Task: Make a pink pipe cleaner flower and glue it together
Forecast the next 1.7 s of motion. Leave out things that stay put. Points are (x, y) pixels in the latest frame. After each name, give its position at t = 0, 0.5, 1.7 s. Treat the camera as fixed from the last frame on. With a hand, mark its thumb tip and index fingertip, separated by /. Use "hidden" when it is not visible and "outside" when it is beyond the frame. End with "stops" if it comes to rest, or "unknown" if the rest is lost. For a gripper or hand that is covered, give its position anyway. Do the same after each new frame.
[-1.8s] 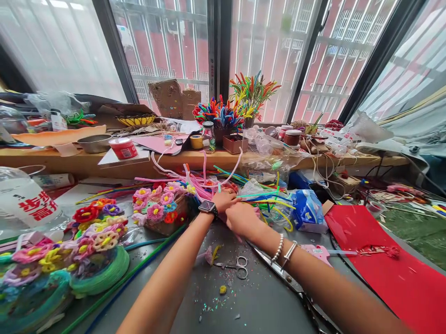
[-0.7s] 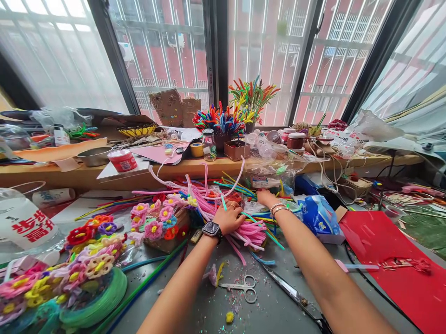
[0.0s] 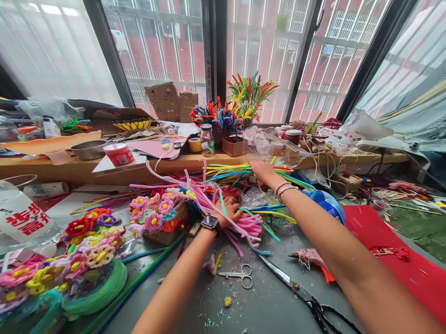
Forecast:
bunch of yellow, teal and orange pipe cleaners: (256, 172) (259, 186) (258, 205)
left hand: (243, 210)/(241, 209) (242, 210)/(241, 208) (243, 207)/(240, 197)
right hand: (254, 169)/(251, 168) (253, 186)/(247, 180) (253, 191)/(247, 188)

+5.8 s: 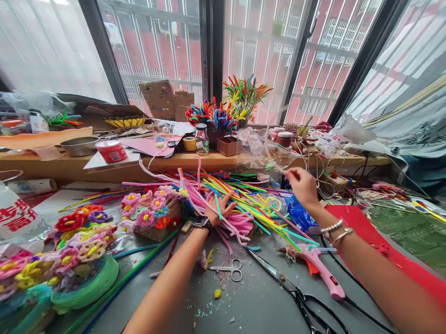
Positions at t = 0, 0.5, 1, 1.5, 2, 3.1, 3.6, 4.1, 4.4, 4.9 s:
bundle of pink pipe cleaners: hidden hidden (221, 213) (222, 214) (221, 214) (221, 216) (225, 207) (228, 208) (229, 209) (222, 210)
yellow pipe cleaner: hidden hidden hidden hidden hidden hidden (255, 190) (266, 171) (288, 138) (235, 169)
cream pipe cleaner: (208, 190) (208, 190) (208, 190) (208, 190) (208, 190) (208, 190) (208, 190) (210, 175) (212, 165) (219, 166)
right hand: (287, 171)/(285, 175) (251, 189)/(254, 195) (242, 197)/(243, 194) (240, 205)/(240, 206) (238, 204)/(238, 201) (254, 201)/(253, 204) (265, 187)/(269, 192) (293, 147)/(287, 152) (318, 130)/(305, 136) (266, 181)/(262, 189)

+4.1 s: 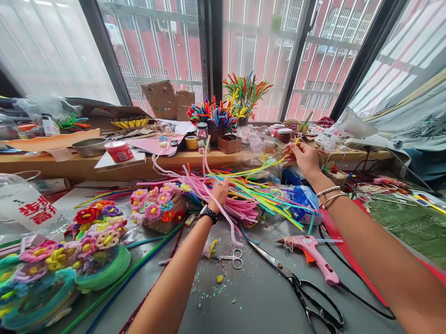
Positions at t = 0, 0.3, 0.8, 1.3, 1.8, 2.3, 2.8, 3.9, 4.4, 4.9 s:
bundle of pink pipe cleaners: (228, 202) (229, 203) (222, 203) (222, 203) (222, 203) (222, 203) (213, 201) (230, 177) stops
bunch of yellow, teal and orange pipe cleaners: (263, 195) (263, 195) (263, 195) (263, 195) (263, 195) (263, 195) (263, 195) (273, 187) stops
yellow pipe cleaner: (265, 167) (283, 135) (234, 165) (227, 160) (216, 162) (139, 251) (152, 242) (222, 209) (225, 208) (218, 199)
cream pipe cleaner: (210, 166) (212, 162) (219, 163) (217, 165) (212, 185) (153, 244) (158, 240) (201, 185) (202, 183) (204, 178)
pale pink pipe cleaner: (224, 213) (224, 213) (224, 213) (206, 237) (176, 288) (179, 248) (238, 164) hidden hidden hidden
bunch of green and blue pipe cleaners: hidden hidden hidden hidden hidden hidden hidden (197, 192) (211, 187) (211, 184)
right hand: (290, 143)/(285, 148) (311, 126)/(299, 132) (263, 176)/(260, 184) (227, 245)/(220, 218) (221, 243)/(215, 241) (202, 213)/(199, 213) (223, 201)/(222, 199) (236, 192)/(234, 189) stops

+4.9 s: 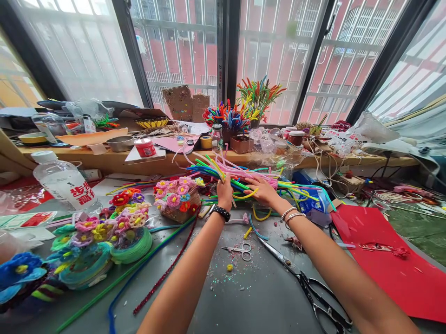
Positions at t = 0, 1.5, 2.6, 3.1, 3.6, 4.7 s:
bundle of pink pipe cleaners: (244, 175) (243, 176) (244, 177) (242, 180) (243, 180) (234, 185)
yellow pipe cleaner: (230, 193) (191, 197) (148, 124) (148, 292) (129, 300) (152, 216)
cream pipe cleaner: (220, 173) (184, 163) hidden (110, 274) (87, 279) (153, 170)
bunch of green and blue pipe cleaners: (224, 179) (201, 211) (161, 124) (132, 276) (104, 282) (162, 226)
left hand: (230, 172)/(233, 179) (207, 168)/(206, 179) (175, 112)/(184, 133) (171, 241)/(171, 241) (154, 247)/(157, 244) (180, 195)/(172, 215)
right hand: (247, 192)/(244, 188) (247, 189)/(244, 190) (245, 194)/(246, 194) (247, 201)/(246, 202) (248, 200)/(244, 195) (242, 186)/(237, 184)

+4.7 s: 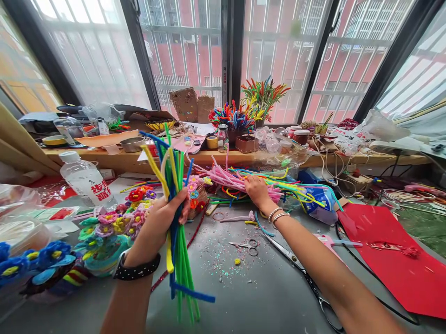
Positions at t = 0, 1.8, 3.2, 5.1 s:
bundle of pink pipe cleaners: (240, 183) (246, 190) stops
bunch of green and blue pipe cleaners: (176, 218) hidden (239, 208) (193, 323)
white pipe cleaner: hidden (280, 100) (239, 176) (212, 233)
right hand: (247, 184)/(243, 182) (310, 124)/(302, 128) unknown

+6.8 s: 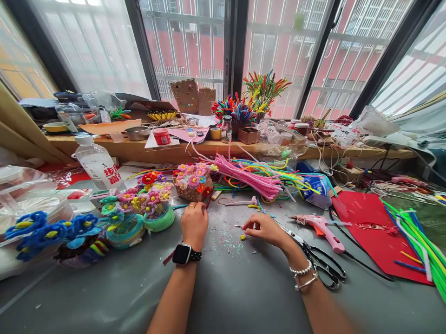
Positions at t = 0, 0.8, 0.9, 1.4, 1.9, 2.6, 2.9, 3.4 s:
small yellow pipe cleaner ball: (242, 238) (253, 220) (250, 218) (254, 205) (252, 203) (251, 207) (251, 204) (248, 211)
pink pipe cleaner flower: (253, 200) (253, 200) (253, 200) (249, 194) (244, 193) (240, 204) (243, 209) (245, 212)
left hand: (204, 210)/(204, 207) (222, 203)/(222, 202) (234, 202)/(234, 198) (239, 197)/(242, 200) (234, 206)/(235, 205) (239, 208)/(239, 210) (240, 211)/(243, 213) (242, 214)/(246, 215)
right hand: (246, 232)/(243, 232) (244, 221)/(242, 223) (246, 215)/(246, 217) (256, 211)/(254, 209) (251, 211)/(247, 199) (248, 213)/(246, 205) (252, 210)/(249, 209) (250, 211)/(251, 209)

